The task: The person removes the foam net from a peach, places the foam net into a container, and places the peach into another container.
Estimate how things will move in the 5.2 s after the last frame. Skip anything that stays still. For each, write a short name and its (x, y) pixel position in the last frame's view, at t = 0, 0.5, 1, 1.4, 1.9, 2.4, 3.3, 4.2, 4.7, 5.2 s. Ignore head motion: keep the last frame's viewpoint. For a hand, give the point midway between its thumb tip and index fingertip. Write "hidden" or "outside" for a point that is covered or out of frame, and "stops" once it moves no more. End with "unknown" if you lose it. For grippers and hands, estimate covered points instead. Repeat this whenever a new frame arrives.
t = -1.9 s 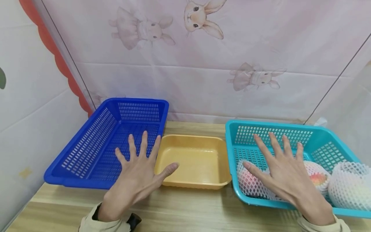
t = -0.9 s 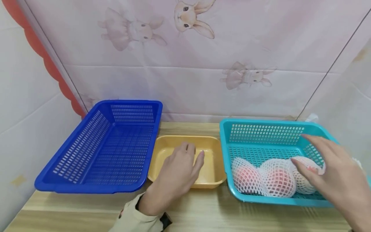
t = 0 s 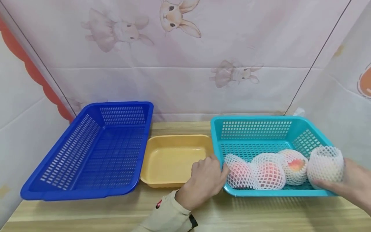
pale yellow peach: (325, 169) (317, 167) (314, 158) (319, 154) (282, 164) (253, 177) (215, 206) (191, 222) (198, 225) (200, 225)
white foam net: (325, 167) (317, 165) (315, 156) (319, 153) (282, 164) (251, 178) (207, 208) (185, 220) (195, 224) (198, 224)
left hand: (217, 168) (217, 166) (216, 161) (215, 158) (214, 171) (197, 181) (175, 204) (169, 224) (173, 221) (175, 228)
right hand: (319, 168) (315, 169) (308, 163) (314, 157) (278, 163) (249, 175) (208, 196) (188, 211) (200, 218) (204, 227)

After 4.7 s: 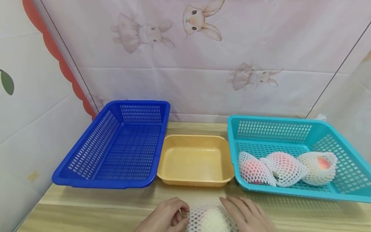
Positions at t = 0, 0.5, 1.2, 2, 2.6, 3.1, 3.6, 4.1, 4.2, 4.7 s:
pale yellow peach: (214, 221) (215, 221) (211, 215) (207, 204) (205, 200) (205, 201) (203, 203) (201, 202) (200, 202) (199, 200)
white foam net: (211, 220) (213, 221) (210, 215) (207, 207) (205, 203) stops
left hand: (187, 216) (188, 224) (211, 218) (208, 204) (206, 198) (205, 200) (205, 202) (202, 202) (201, 201) (200, 200)
right hand: (214, 216) (219, 225) (219, 215) (212, 197) (212, 193) (211, 195) (214, 198) (216, 198) (217, 198) (221, 197)

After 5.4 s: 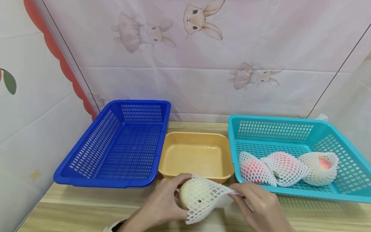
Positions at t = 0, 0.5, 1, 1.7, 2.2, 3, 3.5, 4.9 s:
pale yellow peach: (194, 195) (189, 189) (180, 183) (160, 169) (155, 164) (145, 153) (138, 151) (135, 156)
white foam net: (209, 198) (211, 193) (211, 185) (210, 167) (207, 163) (203, 157) (201, 154) (197, 157)
left hand: (190, 195) (189, 191) (183, 182) (164, 167) (157, 162) (146, 152) (139, 149) (135, 154)
right hand: (227, 193) (231, 189) (234, 181) (231, 171) (228, 166) (220, 158) (217, 155) (212, 162)

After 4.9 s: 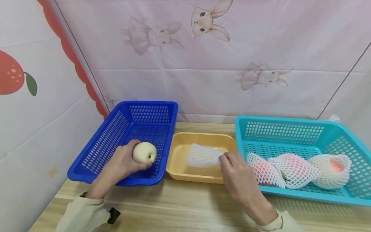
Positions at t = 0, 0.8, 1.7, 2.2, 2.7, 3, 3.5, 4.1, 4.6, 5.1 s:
pale yellow peach: (144, 154) (146, 159) (146, 162) (149, 169) stops
white foam net: (204, 157) (197, 160) (203, 166) stops
left hand: (143, 154) (144, 160) (146, 162) (146, 151) (159, 145) (170, 144) (191, 143) (216, 145) (228, 152) (251, 160)
right hand: (219, 162) (212, 164) (200, 174) (199, 165) (203, 162) (212, 158) (237, 152) (271, 154) (302, 161) (311, 166)

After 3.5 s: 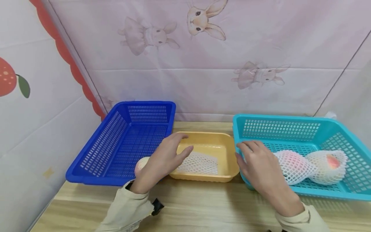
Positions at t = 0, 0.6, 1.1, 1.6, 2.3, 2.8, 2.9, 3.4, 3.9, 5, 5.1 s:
white foam net: (293, 167) (293, 167) (293, 167) (293, 167) (293, 167) (291, 165) (291, 165) (287, 165) (287, 165) (288, 161) (288, 160)
left hand: (189, 141) (214, 144) (225, 150) (248, 157) (267, 165) (269, 165) (269, 165) (251, 155) (237, 158) stops
right hand: (234, 150) (268, 151) (299, 158) (308, 163) (301, 160) (298, 161) (296, 161) (291, 162) (290, 162) (293, 161) (293, 160)

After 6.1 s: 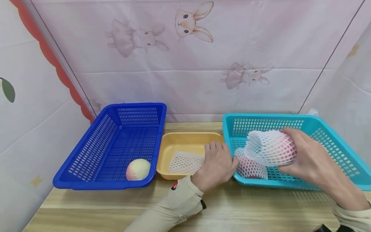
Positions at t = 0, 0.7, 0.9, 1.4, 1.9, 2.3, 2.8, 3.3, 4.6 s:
pink peach: (279, 148) (266, 156) (261, 159) (242, 171) (228, 185) (211, 206) (207, 211) (212, 209) (206, 211)
white foam net: (271, 148) (256, 156) (252, 159) (234, 171) (220, 185) (202, 206) (199, 211) (205, 209) (204, 210)
left hand: (226, 157) (222, 158) (217, 159) (209, 174) (199, 189) (190, 201) (191, 210) (192, 213) (207, 216)
right hand: (278, 149) (263, 156) (258, 160) (242, 171) (229, 185) (212, 207) (201, 212) (212, 206) (217, 208)

